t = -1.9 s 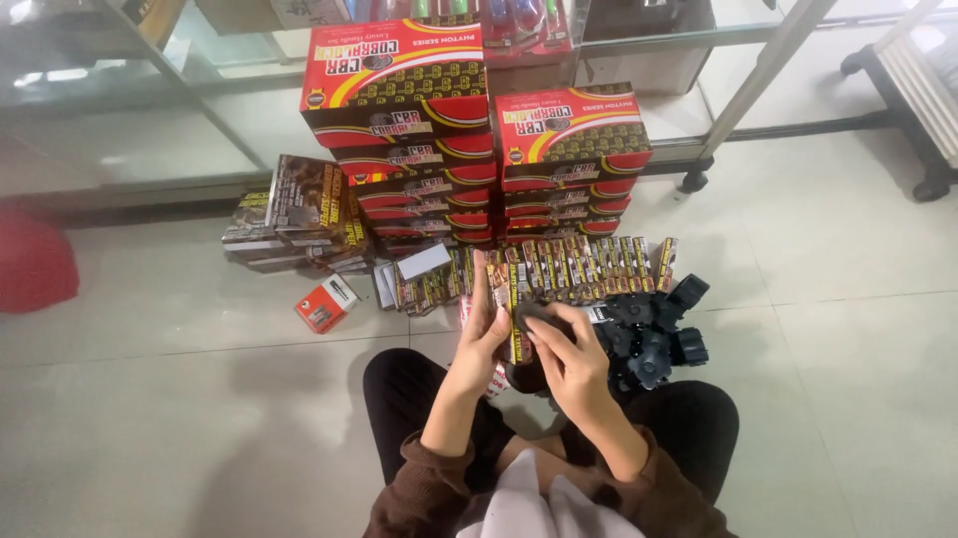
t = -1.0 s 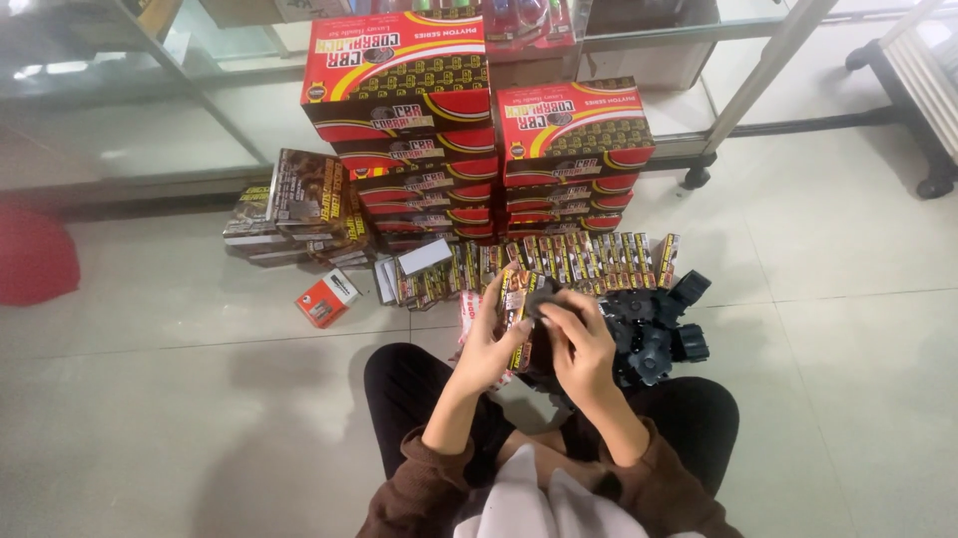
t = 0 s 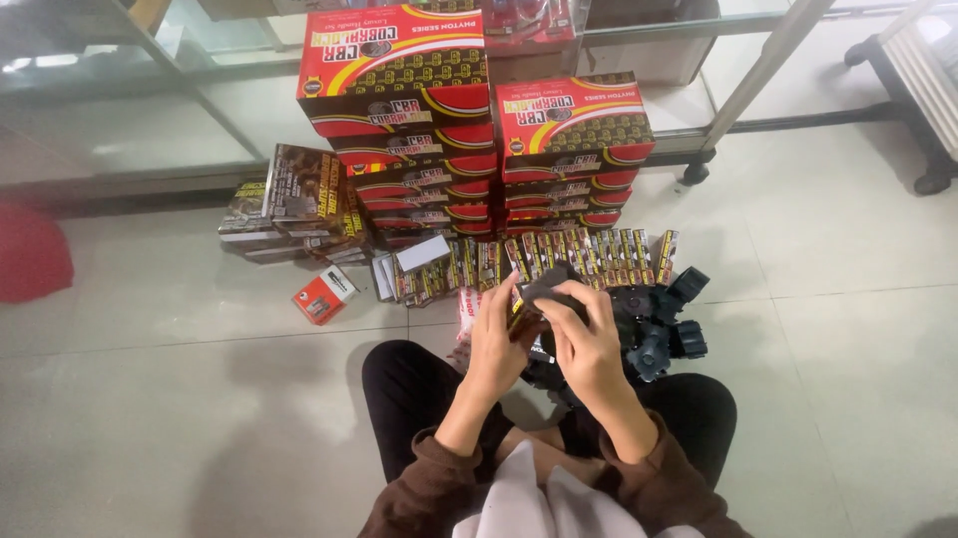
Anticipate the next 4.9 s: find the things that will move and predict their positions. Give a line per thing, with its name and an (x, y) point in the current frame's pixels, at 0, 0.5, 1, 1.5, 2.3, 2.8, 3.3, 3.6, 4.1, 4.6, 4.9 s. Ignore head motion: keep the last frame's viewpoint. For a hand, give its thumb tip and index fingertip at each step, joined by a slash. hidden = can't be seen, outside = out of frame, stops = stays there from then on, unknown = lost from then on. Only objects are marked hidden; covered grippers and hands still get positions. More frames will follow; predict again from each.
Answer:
dark wiping cloth: (545, 291) (553, 299) (532, 321) (538, 290) (523, 316) (525, 319) (503, 347) (479, 376) (463, 388) (475, 367) (496, 350)
small brown and yellow box: (522, 309) (523, 316) (509, 313) (518, 321) (505, 294) (495, 301) (467, 320) (438, 328) (429, 347) (418, 338) (418, 338)
left hand: (546, 320)/(512, 274) (551, 333)/(528, 281) (495, 283)/(512, 254) (488, 291)/(516, 253) (469, 292)/(499, 251) (470, 279)/(489, 247) (462, 309)/(452, 300) (438, 322)/(423, 308) (423, 362)/(419, 354) (452, 321)/(447, 317) (490, 282)/(481, 272)
right hand: (553, 306)/(540, 300) (566, 301)/(554, 293) (525, 357)/(504, 343) (545, 308)/(521, 295) (526, 344)/(510, 337) (528, 343)/(507, 325) (480, 323)/(483, 316) (445, 340)/(451, 333) (427, 364)/(447, 362) (470, 321)/(474, 320) (502, 293)/(504, 287)

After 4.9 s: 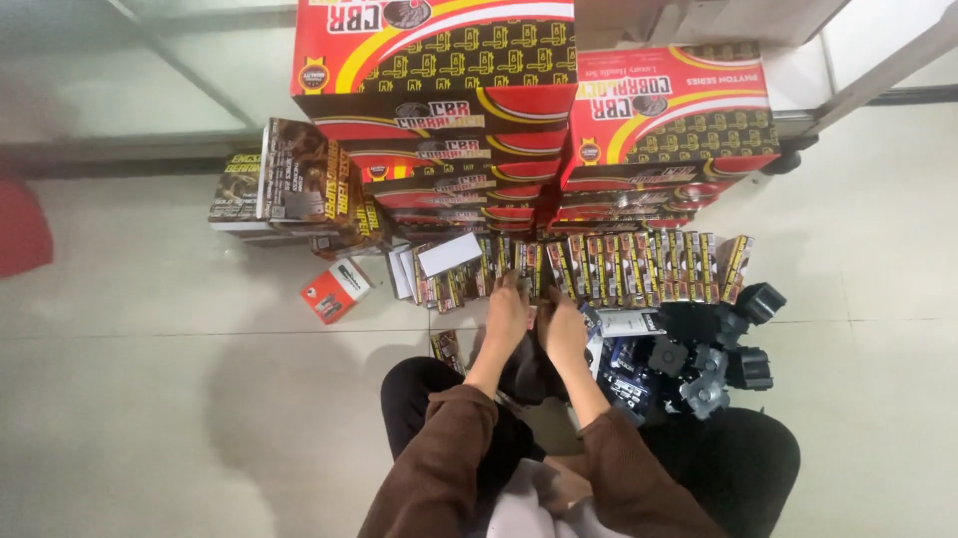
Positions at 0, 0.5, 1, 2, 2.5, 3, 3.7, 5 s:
dark wiping cloth: (530, 366) (530, 368) (571, 393) (615, 422) (597, 424) (609, 411) (602, 454) (636, 470)
small brown and yellow box with white back: (533, 269) (533, 271) (553, 292) (583, 354) (576, 366) (585, 357) (608, 345) (590, 414)
left hand: (527, 288)/(516, 273) (535, 289)/(526, 276) (548, 308)/(535, 284) (550, 376)/(559, 325) (541, 385)/(549, 329) (548, 375)/(562, 326) (571, 371)/(583, 318) (611, 409)/(604, 372)
right hand: (541, 302)/(542, 292) (537, 299)/(548, 293) (575, 327)/(587, 308) (613, 419)/(604, 409) (584, 447)/(566, 441) (589, 431)/(567, 429) (607, 424)/(590, 423) (632, 449)/(612, 449)

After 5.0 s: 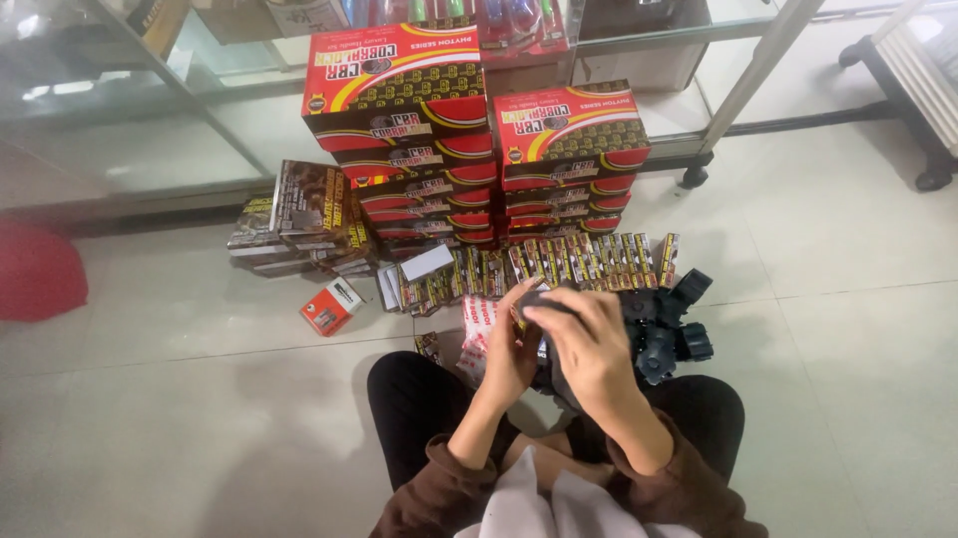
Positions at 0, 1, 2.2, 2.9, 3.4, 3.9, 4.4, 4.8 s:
dark wiping cloth: (548, 326) (546, 322) (551, 358) (551, 363) (568, 340) (565, 342) (544, 351) (540, 351)
small brown and yellow box with white back: (527, 320) (534, 326) (503, 310) (497, 310) (518, 307) (516, 304) (508, 293) (514, 295)
left hand: (544, 318)/(530, 279) (551, 333)/(546, 293) (499, 318)/(482, 286) (501, 316)/(482, 285) (518, 308)/(514, 290) (484, 301)/(527, 282) (486, 290)/(514, 268) (477, 296)/(489, 287)
right hand: (545, 315)/(528, 308) (548, 320)/(534, 315) (553, 338)/(539, 336) (548, 331)/(534, 329) (566, 336)/(570, 338) (575, 325)/(574, 328) (544, 342)/(539, 342) (547, 343)/(529, 337)

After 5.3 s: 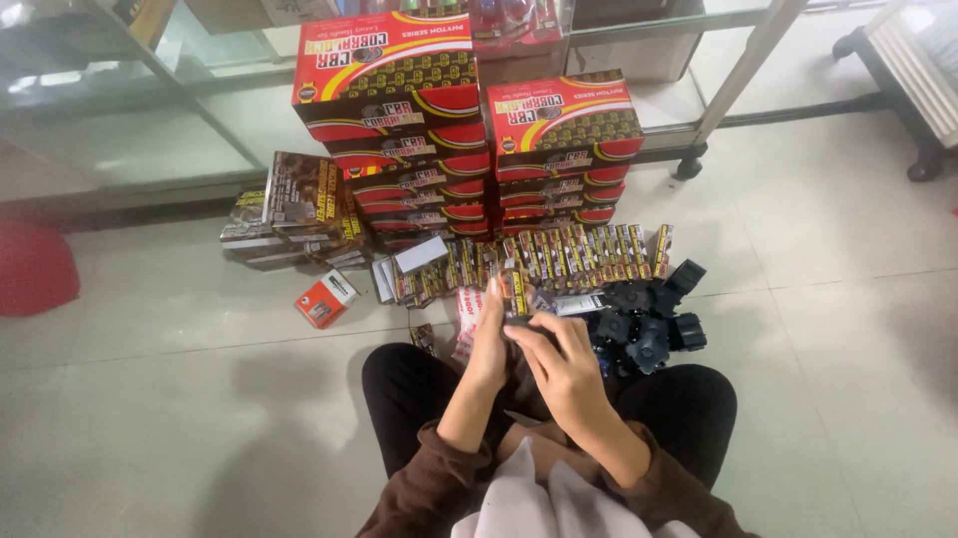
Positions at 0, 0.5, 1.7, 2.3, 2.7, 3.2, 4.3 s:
dark wiping cloth: (524, 344) (547, 322) (541, 325) (536, 379) (560, 358) (537, 343) (529, 346)
small brown and yellow box with white back: (513, 302) (528, 332) (526, 336) (507, 323) (523, 322) (517, 313) (519, 326)
left hand: (508, 279)/(507, 264) (513, 297)/(527, 268) (507, 303)/(513, 274) (515, 293)/(492, 279) (502, 293)/(509, 268) (496, 296)/(509, 266) (500, 304)/(512, 274)
right hand: (525, 334)/(509, 329) (549, 293)/(533, 289) (542, 300)/(528, 296) (537, 351)/(528, 347) (558, 300)/(548, 294) (514, 351)/(502, 350) (520, 313)/(511, 310)

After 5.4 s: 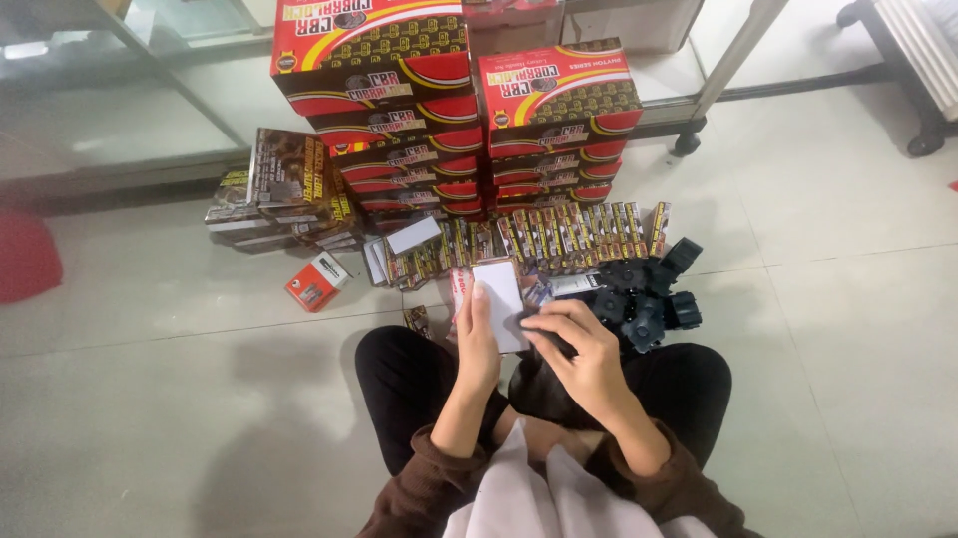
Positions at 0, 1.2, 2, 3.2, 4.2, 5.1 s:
dark wiping cloth: (542, 374) (529, 345) (536, 351) (542, 348) (499, 365) (466, 370)
small brown and yellow box with white back: (498, 306) (517, 305) (516, 313) (497, 296) (448, 305) (420, 309)
left hand: (492, 277)/(488, 260) (501, 295)/(502, 251) (509, 296)/(505, 262) (474, 284)/(475, 261) (444, 311)/(428, 281) (423, 300)/(411, 308)
right hand: (529, 326)/(525, 321) (523, 304)/(523, 300) (529, 287)/(527, 281) (546, 336)/(539, 335) (463, 313)/(460, 309) (433, 330)/(434, 319)

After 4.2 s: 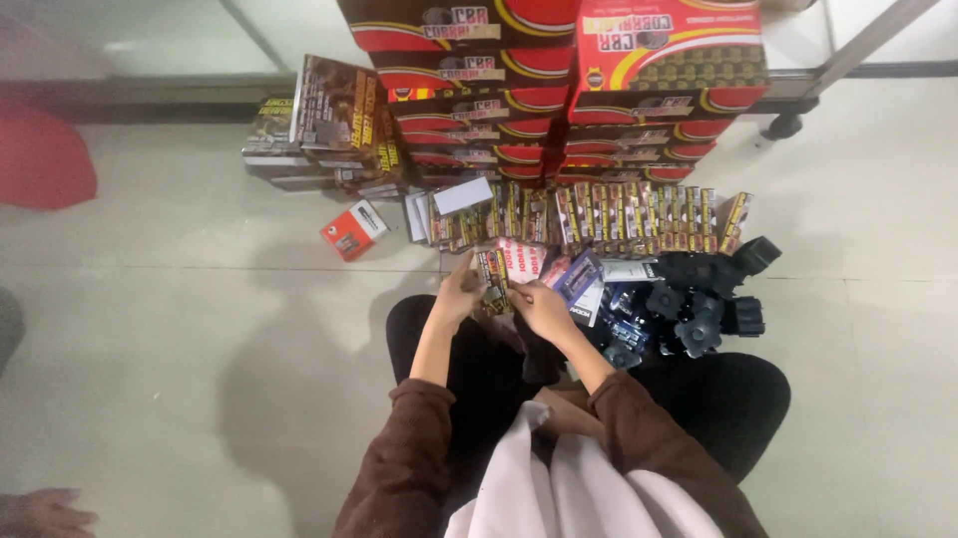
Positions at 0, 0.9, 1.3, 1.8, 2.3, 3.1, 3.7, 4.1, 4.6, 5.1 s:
dark wiping cloth: (539, 351) (499, 345) (531, 338) (554, 325) (564, 316) (608, 381) (622, 350) (587, 372) (591, 375) (600, 380)
small brown and yellow box with white back: (493, 281) (457, 275) stops
small brown and yellow box: (567, 218) (567, 218) (567, 218) (566, 225) (565, 231) (584, 301) (590, 333) (565, 311) (561, 304) (568, 314)
left hand: (486, 286)/(472, 250) (461, 265)/(447, 271) (506, 275)/(476, 245) (562, 242)/(561, 243) (555, 238)/(550, 239) (569, 319)/(572, 292) (580, 315)/(586, 282) (542, 305)/(549, 271) (537, 294)/(551, 258) (532, 303)/(544, 269)
right hand: (507, 292)/(504, 286) (469, 299)/(470, 286) (524, 284)/(525, 277) (568, 256)/(579, 247) (566, 265)/(584, 252) (586, 343)/(597, 338) (624, 314)/(611, 301) (598, 359)/(579, 356) (597, 358)/(573, 358) (597, 344)/(579, 342)

